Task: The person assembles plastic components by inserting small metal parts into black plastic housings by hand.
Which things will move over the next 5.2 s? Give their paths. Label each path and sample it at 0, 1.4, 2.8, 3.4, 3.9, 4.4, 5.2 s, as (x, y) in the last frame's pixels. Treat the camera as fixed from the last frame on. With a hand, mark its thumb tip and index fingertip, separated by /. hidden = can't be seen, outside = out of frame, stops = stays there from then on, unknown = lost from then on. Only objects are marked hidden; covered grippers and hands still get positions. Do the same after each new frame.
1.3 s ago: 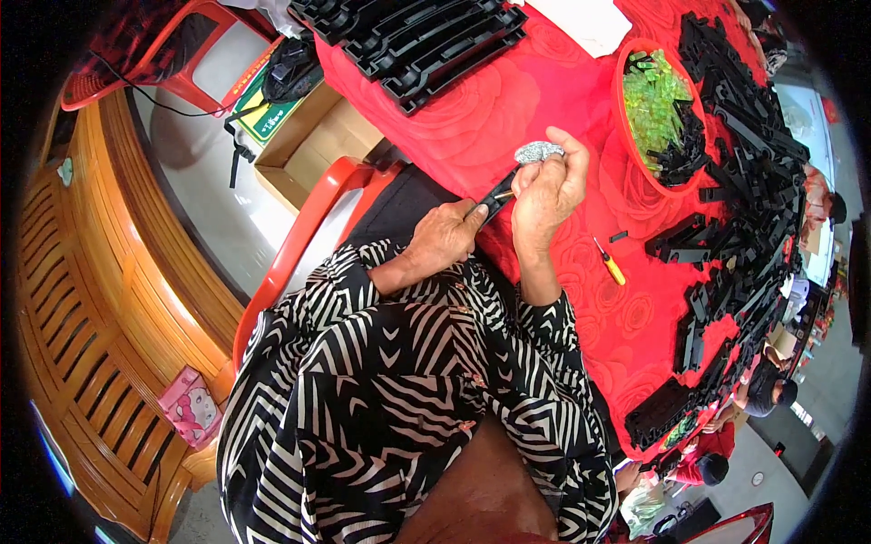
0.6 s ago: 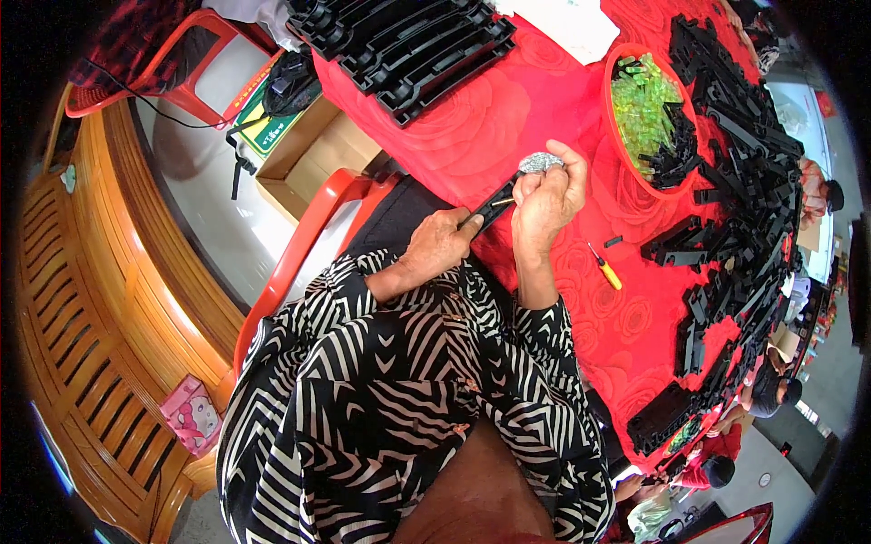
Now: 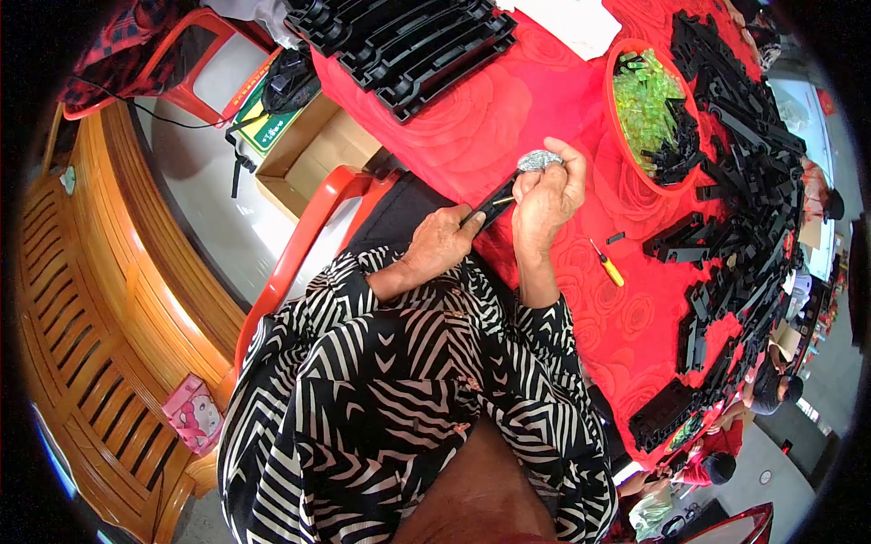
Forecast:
long black plastic housing: (493, 204) (492, 202) (523, 229) (520, 233) (517, 237) (503, 235) (502, 226)
metal pin tool with gray wrapped handle: (535, 165) (538, 168) (564, 198) (561, 202) (556, 199) (544, 194) (546, 192)
left hand: (480, 218)/(466, 235) (479, 220)/(474, 240) (493, 239)/(497, 241) (482, 240)/(488, 226) (488, 252)/(537, 223) (479, 243)/(510, 229) (482, 257)/(479, 218)
right hand: (554, 163)/(550, 142) (564, 165)/(556, 150) (577, 197)/(574, 188) (577, 201)/(567, 191) (574, 194)/(562, 188) (557, 189)/(550, 184) (561, 187)/(552, 182)

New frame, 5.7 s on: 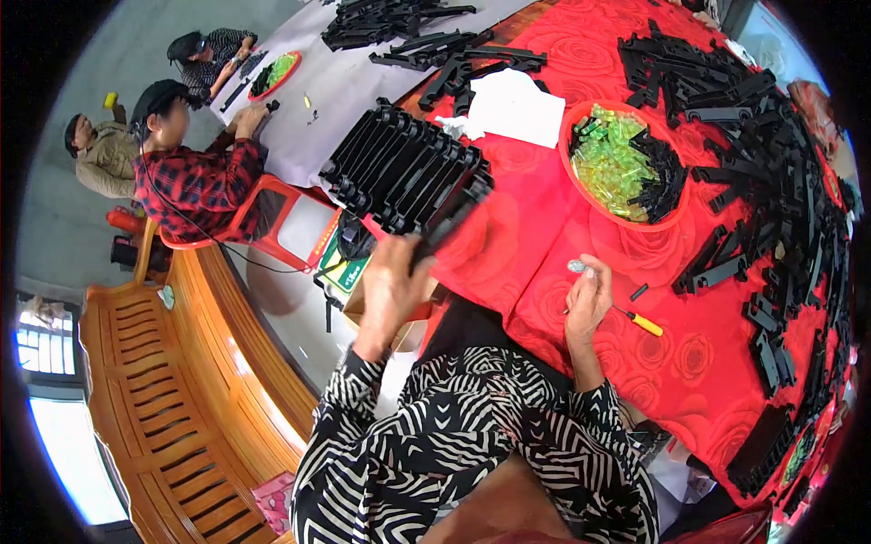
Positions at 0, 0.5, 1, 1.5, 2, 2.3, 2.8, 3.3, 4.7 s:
long black plastic housing: (448, 222) (400, 176) hidden hidden hidden hidden hidden hidden hidden
metal pin tool with gray wrapped handle: (576, 267) (560, 277) (552, 278) (552, 280) (543, 272) (554, 277) (555, 273) (558, 272) (561, 263)
left hand: (433, 263)/(419, 239) (392, 205)/(365, 179) (383, 204)/(325, 197) (371, 196)/(331, 202) (346, 189)/(324, 203) (432, 266)/(418, 256) (526, 331)/(530, 312) (516, 327)/(530, 310) (513, 329)/(530, 307)
right hand: (592, 270)/(585, 259) (574, 271)/(565, 268) (567, 271)/(557, 271) (562, 275)/(555, 274) (554, 268)/(546, 264) (564, 271)/(555, 270) (567, 267)/(559, 266) (569, 267)/(562, 265) (586, 252)/(564, 254)

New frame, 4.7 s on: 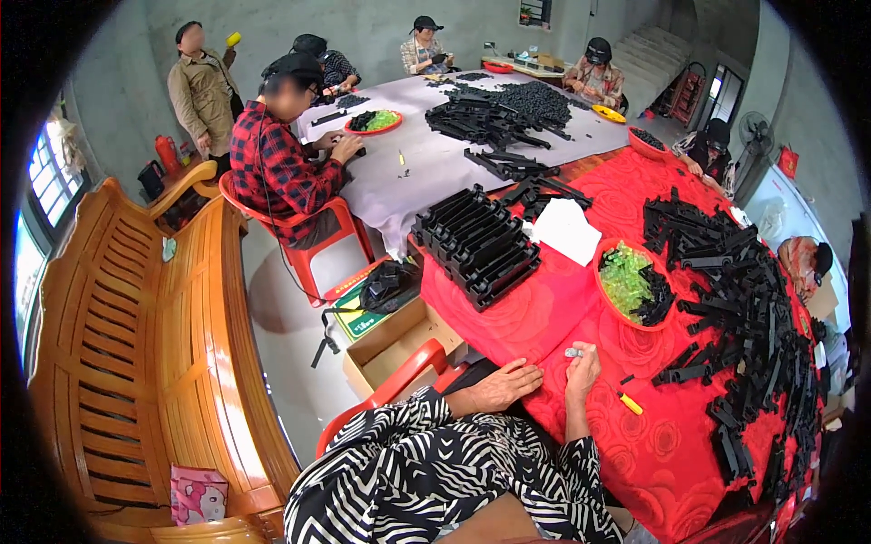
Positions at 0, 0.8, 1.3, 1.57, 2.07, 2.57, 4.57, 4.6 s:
long black plastic housing: (685, 373) (685, 373) (685, 373) (692, 369) (691, 374) (602, 334) (573, 352) (571, 347)
metal pin tool with gray wrapped handle: (572, 352) (571, 346) (577, 350) (580, 356) (586, 368) (592, 381) hidden hidden
left hand: (521, 397)/(541, 381) (510, 394)/(519, 384) (507, 392)/(519, 384) (510, 389)/(522, 381) (515, 395)/(525, 386) (542, 375)/(544, 364) (536, 361)/(530, 364) (533, 357)/(527, 361)
right hand: (593, 346)/(575, 347) (588, 343)/(591, 331) (598, 347)/(599, 338) (679, 363)/(693, 377) (669, 371)/(687, 384) (575, 382)/(608, 362) (640, 336)/(632, 330) (640, 335)/(632, 329)

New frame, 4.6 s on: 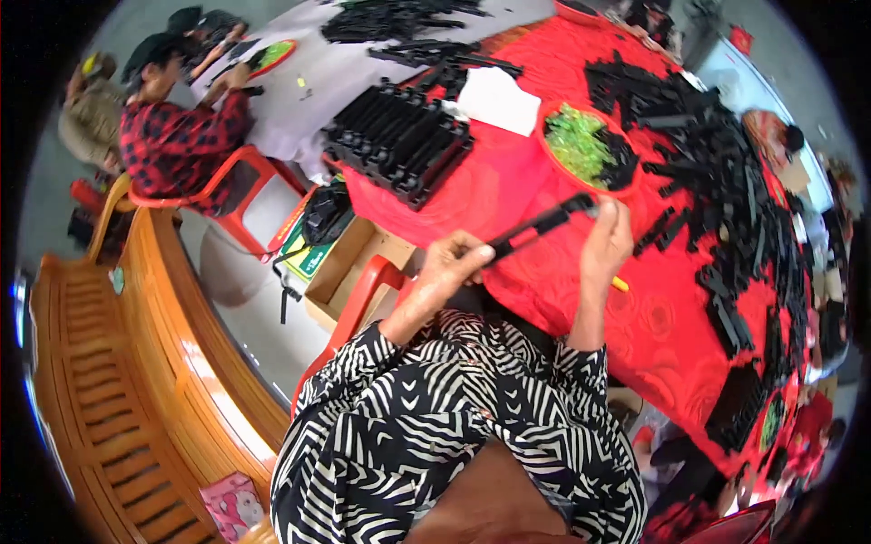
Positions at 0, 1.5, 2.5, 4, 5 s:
long black plastic housing: (533, 230) (477, 216) (467, 222) (483, 230) (492, 204)
metal pin tool with gray wrapped handle: hidden hidden (540, 205) hidden (556, 191)
small black plastic insert: hidden hidden (524, 199) (512, 220) (512, 220)
left hand: (490, 251)/(485, 256) (452, 234)/(453, 251) (445, 230)/(458, 252) (452, 239)/(459, 256) (467, 237)/(470, 245)
right hand: (614, 205)/(603, 199) (627, 172)/(628, 167) (544, 186)/(547, 194) (563, 152)/(561, 143) (560, 183)/(552, 178)

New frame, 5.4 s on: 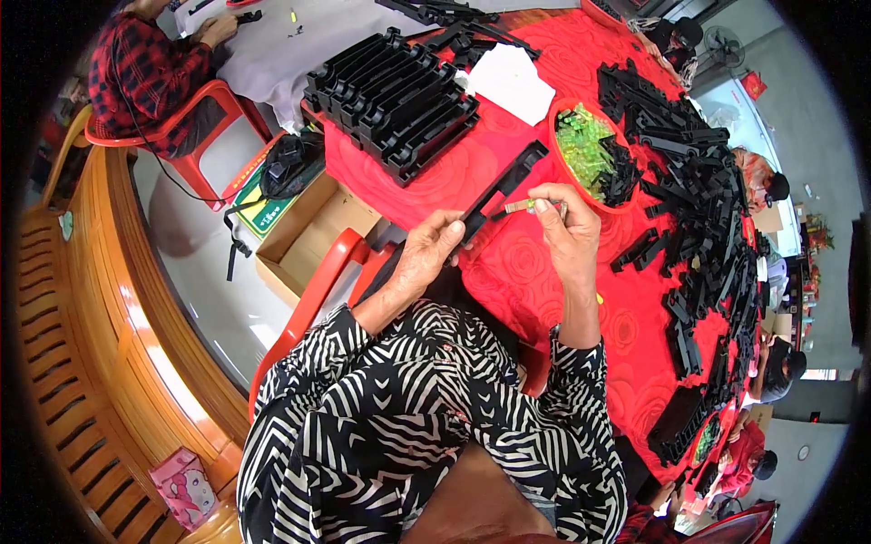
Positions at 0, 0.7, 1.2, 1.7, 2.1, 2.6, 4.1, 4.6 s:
long black plastic housing: (498, 193) (489, 224) (487, 230) (481, 236) (494, 254) (482, 257) (496, 266) (516, 244)
metal pin tool with gray wrapped handle: (535, 207) (511, 218) (496, 224) (564, 230) hidden hidden hidden (583, 228)
small yellow-green level vial: (519, 205) (488, 228) (476, 245) (468, 250) (485, 265) hidden hidden (503, 254)
left hand: (459, 223)/(467, 219) (474, 257)/(477, 238) (473, 249)/(471, 252) (470, 253)/(458, 253) (472, 269)/(464, 269) (470, 264)/(463, 271) (485, 274)/(475, 273) (488, 257)/(484, 253)
right hand: (537, 204)/(537, 193) (503, 219)/(501, 212) (484, 253)/(489, 236) (524, 237)/(542, 219) (534, 221)/(527, 223) (510, 229)/(510, 230) (532, 236)/(528, 234) (569, 205)/(564, 197)

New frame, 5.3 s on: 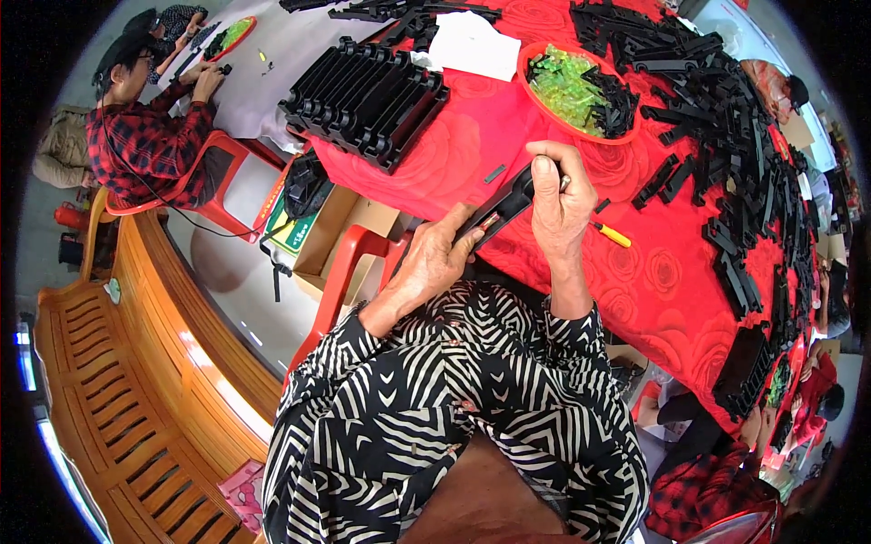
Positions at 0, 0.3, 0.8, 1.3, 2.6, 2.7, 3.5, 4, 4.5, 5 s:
long black plastic housing: (501, 208) (498, 208) (490, 196) (476, 197) (463, 209) (462, 206) (471, 203) (470, 201) stops
metal pin tool with gray wrapped handle: (565, 181) (558, 177) (541, 172) (528, 168) (479, 190) (478, 186) (495, 170) (489, 166) (518, 148) (552, 177)
small yellow-green level vial: (489, 222) (487, 218) (484, 210) (473, 206) hidden hidden (472, 207) (471, 204) (477, 200) (472, 196)
left hand: (480, 233)/(478, 214) (478, 228)/(473, 212) (471, 223)/(466, 237) (472, 231)/(460, 234) (481, 223)/(472, 226) (480, 222)/(472, 225) (480, 225)/(473, 227) (482, 220)/(474, 224) (478, 215)/(472, 225) (446, 189)/(458, 219)
right hand: (535, 157)/(535, 150) (532, 152)/(527, 146) (518, 143)/(512, 149) (547, 145)/(526, 135) (489, 170)/(470, 170) (490, 168)/(471, 168) (506, 150)/(490, 145) (500, 147)/(481, 149) (532, 122)/(511, 126) (568, 152)/(553, 153)

